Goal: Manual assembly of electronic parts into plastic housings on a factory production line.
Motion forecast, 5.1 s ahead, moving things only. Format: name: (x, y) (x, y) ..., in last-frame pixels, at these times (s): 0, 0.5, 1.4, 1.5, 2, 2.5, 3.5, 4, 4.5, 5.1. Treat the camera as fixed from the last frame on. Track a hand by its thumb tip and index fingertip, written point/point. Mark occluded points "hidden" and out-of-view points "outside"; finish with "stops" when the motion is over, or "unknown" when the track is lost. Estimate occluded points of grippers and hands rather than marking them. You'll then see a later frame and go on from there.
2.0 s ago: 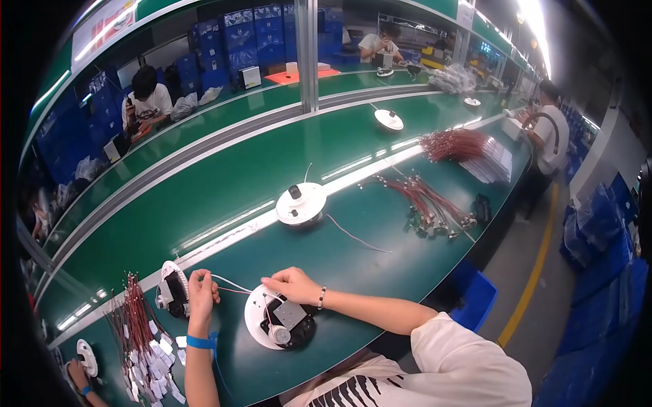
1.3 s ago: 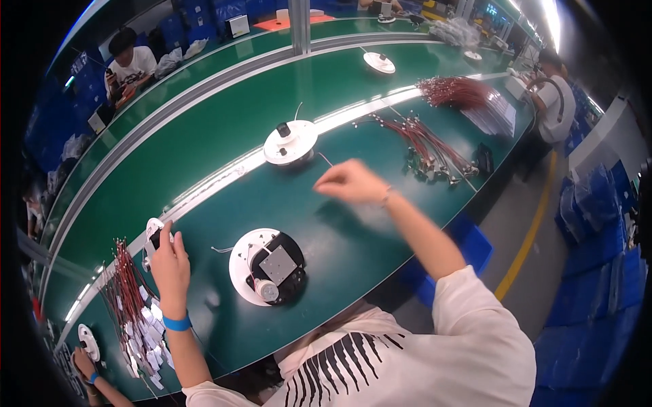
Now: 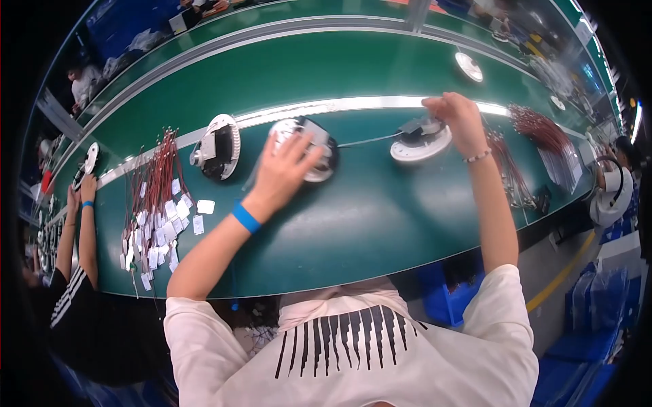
round white housing with black motor assembly: (305, 150) (288, 131) stops
round white housing with black motor assembly: (421, 140) (406, 160) (369, 192) (365, 193) stops
left hand: (303, 162)/(319, 147) (373, 182)/(369, 137) (353, 127)/(367, 116) (347, 106)/(371, 78) (340, 179)/(341, 168) (340, 181)/(340, 169) (339, 182)/(342, 157) (338, 182)/(342, 152) (337, 181)/(342, 156) (338, 179)/(343, 162)
right hand: (445, 93)/(435, 100) (422, 133)/(413, 129) (364, 136)/(357, 95) (370, 140)/(377, 89) (383, 148)/(378, 146) (374, 167)/(376, 169) (375, 163)/(380, 169) (374, 163)/(375, 165) (379, 163)/(379, 163) (368, 162)/(369, 162)

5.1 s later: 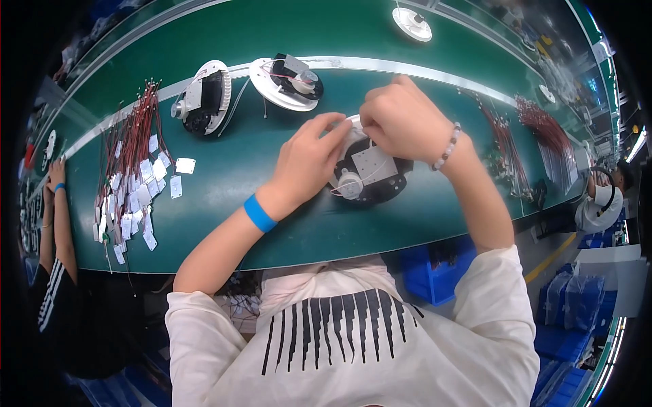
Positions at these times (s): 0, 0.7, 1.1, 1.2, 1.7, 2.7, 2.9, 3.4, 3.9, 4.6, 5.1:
round white housing with black motor assembly: (369, 160) (384, 166) (381, 163) (382, 162) (382, 162) (383, 164) (382, 165) (381, 161) (395, 173) (390, 141) (398, 138)
left hand: (341, 141)/(350, 122) (364, 138)/(361, 126) (366, 138)/(367, 125) (363, 139)/(367, 126) (367, 135)/(366, 125) (365, 124)/(369, 125) (364, 125)/(370, 126) (365, 136)/(368, 136) (243, 128)/(237, 135) (380, 125)/(394, 104) (334, 89)/(330, 88)
right hand: (378, 126)/(380, 126) (398, 124)/(396, 127) (404, 131)/(407, 134) (406, 132)/(408, 134) (395, 131)/(395, 131) (394, 131)/(386, 132) (387, 133)/(376, 120) (386, 134)/(377, 118) (389, 116)/(380, 137) (404, 91)/(395, 106) (414, 93)/(404, 110)

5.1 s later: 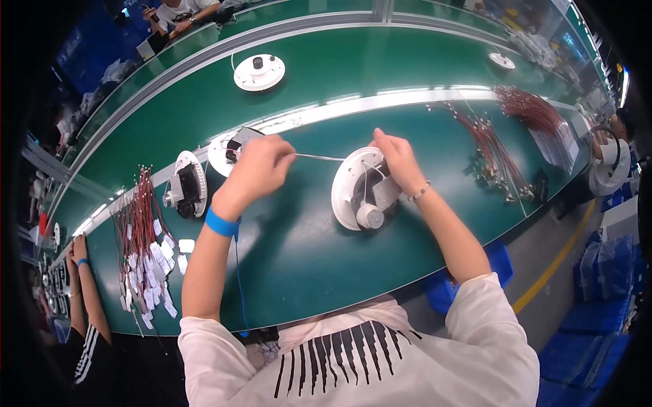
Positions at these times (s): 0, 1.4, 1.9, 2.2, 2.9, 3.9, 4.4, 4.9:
round white housing with black motor assembly: (366, 189) (320, 144) stops
round white housing with black motor assembly: (259, 73) (230, 91) (168, 47) (50, 145) (260, 267) (281, 237) stops
left hand: (294, 157)/(291, 156) (239, 110)/(239, 106) (184, 73)/(174, 73) (80, 173)/(80, 163) (275, 296)/(278, 274) (158, 223)/(148, 217) (149, 217)/(149, 216) unknown
right hand: (374, 135)/(371, 153) outside (427, 23)/outside (381, 66)/(351, 37) (351, 213)/(338, 208) (297, 192)/(302, 200) (473, 154)/(474, 151) (467, 161)/(473, 158)

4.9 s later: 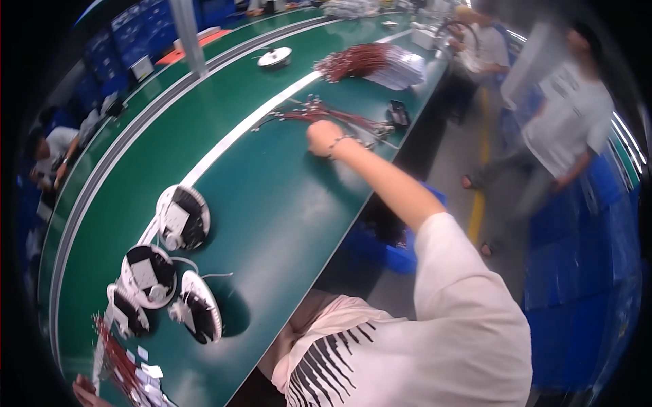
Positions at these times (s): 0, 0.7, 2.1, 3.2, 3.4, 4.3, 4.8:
round white housing with black motor assembly: (200, 306) (200, 306) (200, 306) (200, 306) (200, 306) (223, 314) (219, 314)
red wire with white tab: hidden (110, 382) (224, 323) (243, 334) (242, 334) (262, 316) (269, 315)
red wire with green circuit board: hidden (313, 131) (224, 310) (206, 285) (207, 298) (261, 318) (266, 313)
right hand: (312, 148)/(316, 141) (315, 126)/(323, 126) (255, 327)/(237, 315) (213, 295)/(216, 311) (212, 303)/(213, 313) (207, 279)/(206, 285) (204, 275)/(209, 283)

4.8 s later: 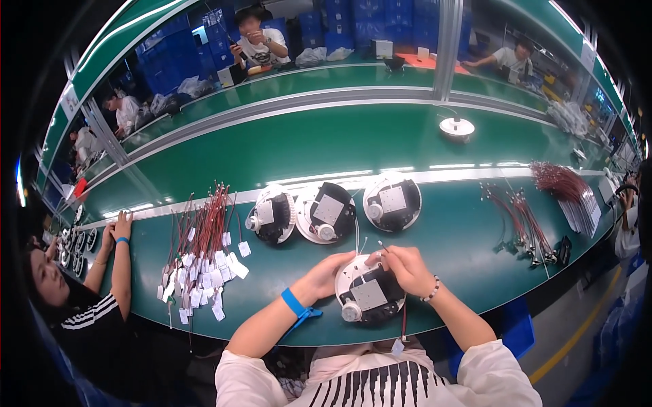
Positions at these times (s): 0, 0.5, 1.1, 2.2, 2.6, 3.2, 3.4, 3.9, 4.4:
round white housing with black motor assembly: (370, 289) (371, 284) (367, 275) (383, 278) (386, 277) (387, 287) (381, 279) (382, 287) (378, 284)
red wire with white tab: (403, 321) (406, 312) (400, 291) (388, 272) (386, 271) (383, 269) (382, 269) (393, 274) (376, 268)
red wire with green circuit board: (402, 317) (405, 307) (400, 296) (391, 275) (389, 274) (387, 271) (386, 271) (408, 285) (378, 272)
left hand: (353, 251)/(370, 258) (346, 252)/(359, 255) (341, 249)/(356, 249) (357, 263)/(360, 259) (358, 261)/(364, 259) (367, 267)/(370, 260) (361, 259)/(368, 252) (356, 260)/(361, 259) (356, 260)/(360, 259)
right hand: (387, 254)/(382, 262) (391, 251)/(389, 249) (368, 256)/(371, 254) (382, 260)/(373, 259) (377, 259)/(379, 256) (378, 267)/(384, 261) (383, 250)/(384, 250) (394, 262)/(394, 260) (389, 276)/(393, 273)

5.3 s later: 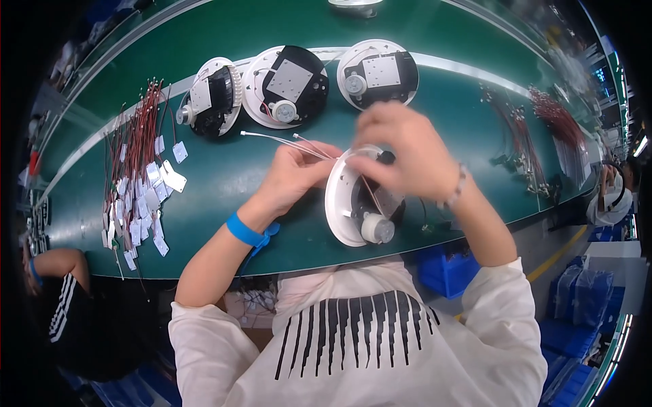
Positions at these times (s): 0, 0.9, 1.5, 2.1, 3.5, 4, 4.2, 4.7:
round white housing with black motor assembly: (365, 196) (371, 207) (379, 201) (334, 204) (84, 169) stops
round white housing with black motor assembly: (356, 5) (356, 5) (356, 5) (356, 5) (269, 13) outside (327, 5) (399, 180)
red wire with white tab: (365, 178) (299, 155) (286, 169) hidden (65, 202) (65, 202) hidden hidden
red wire with green circuit board: (372, 181) (315, 160) (298, 172) hidden (66, 197) (66, 197) hidden hidden
left hand: (336, 162)/(340, 156) (173, 125)/(174, 107) (350, 185)/(361, 142) (330, 212)/(316, 217) (277, 14)/(276, 12) outside (291, 17)/(279, 8) (354, 246)/(344, 228)
right hand: (364, 153)/(365, 141) (367, 156)/(371, 169) (411, 195)/(410, 151) (406, 213)/(411, 144) (330, 225)/(314, 202) (342, 223)/(340, 216) (394, 133)/(369, 135) (412, 104)/(405, 128)

